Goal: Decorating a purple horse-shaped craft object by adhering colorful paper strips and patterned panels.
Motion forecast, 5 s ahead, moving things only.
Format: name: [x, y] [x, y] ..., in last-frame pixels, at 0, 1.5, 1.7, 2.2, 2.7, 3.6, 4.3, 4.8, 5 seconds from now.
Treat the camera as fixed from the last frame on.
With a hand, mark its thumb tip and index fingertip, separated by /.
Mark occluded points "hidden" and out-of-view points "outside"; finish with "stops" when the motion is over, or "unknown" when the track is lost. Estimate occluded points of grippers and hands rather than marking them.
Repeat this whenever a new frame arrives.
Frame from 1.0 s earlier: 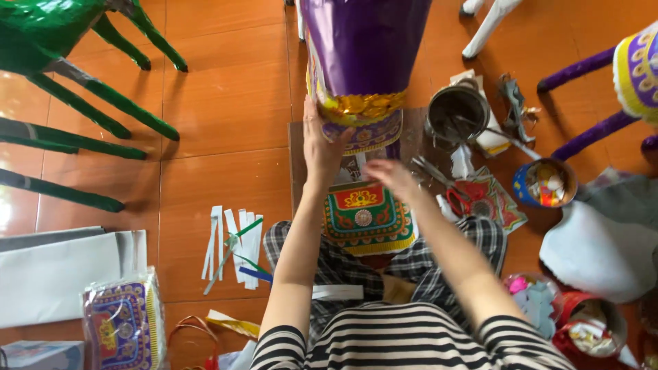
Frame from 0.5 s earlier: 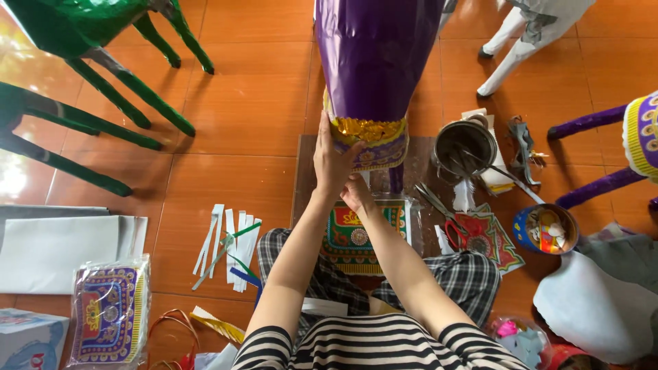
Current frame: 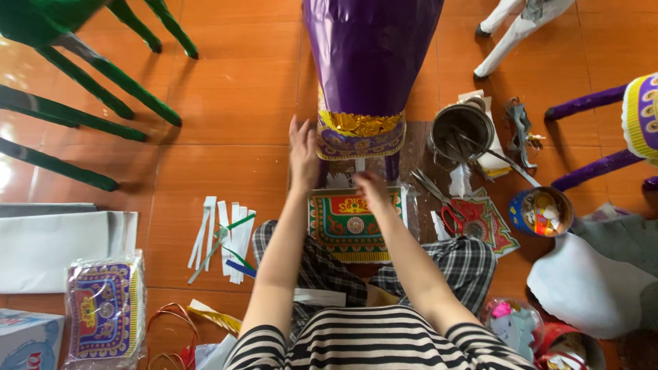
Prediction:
purple paper horse with gold trim: [367, 77] [367, 77] [367, 77] [367, 77] [367, 77] [384, 64] [372, 70] [366, 78] [372, 81]
long thin glue brush: [468, 156] [468, 156] [466, 156] [463, 155] [415, 188] [500, 62] [436, 27] [408, 46] [416, 75]
left hand: [314, 136]/[305, 119] [320, 210]/[310, 192] [302, 219]/[303, 209] [292, 219]/[292, 212] [302, 189]/[302, 171] [356, 101]/[361, 71] [364, 109]/[368, 86] [376, 112]/[378, 89] [378, 113]/[381, 90]
right hand: [356, 174]/[358, 175] [391, 217]/[393, 219] [435, 174]/[434, 177] [446, 171]/[448, 163] [427, 189]/[417, 193] [527, 116]/[522, 100] outside outside outside/[554, 24]

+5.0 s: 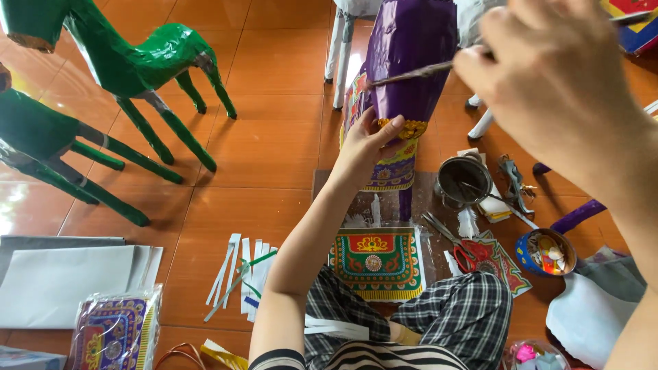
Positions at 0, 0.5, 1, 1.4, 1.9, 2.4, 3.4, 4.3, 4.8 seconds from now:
purple paper horse with gold trim: [396, 95] [402, 95] [399, 91] [396, 99] [389, 94] [388, 93] [380, 92] [377, 90] [363, 109]
long thin glue brush: [432, 69] [436, 86] [470, 113] [474, 125] [405, 145] [383, 162] [434, 137] [466, 172] [477, 185]
left hand: [398, 122]/[397, 112] [399, 135]/[400, 114] [391, 136]/[393, 116] [378, 137]/[382, 121] [348, 124]/[365, 115] [326, 110]/[370, 113] [312, 114]/[356, 115] [299, 125]/[343, 121] [304, 173]/[308, 158]
right hand: [495, 35]/[506, 48] [483, 71]/[476, 65] [554, 115]/[531, 102] [525, 152]/[517, 143] [416, 180]/[411, 173] [377, 211]/[376, 207] [429, 165]/[420, 160] [427, 161]/[430, 161] [468, 195]/[464, 194]

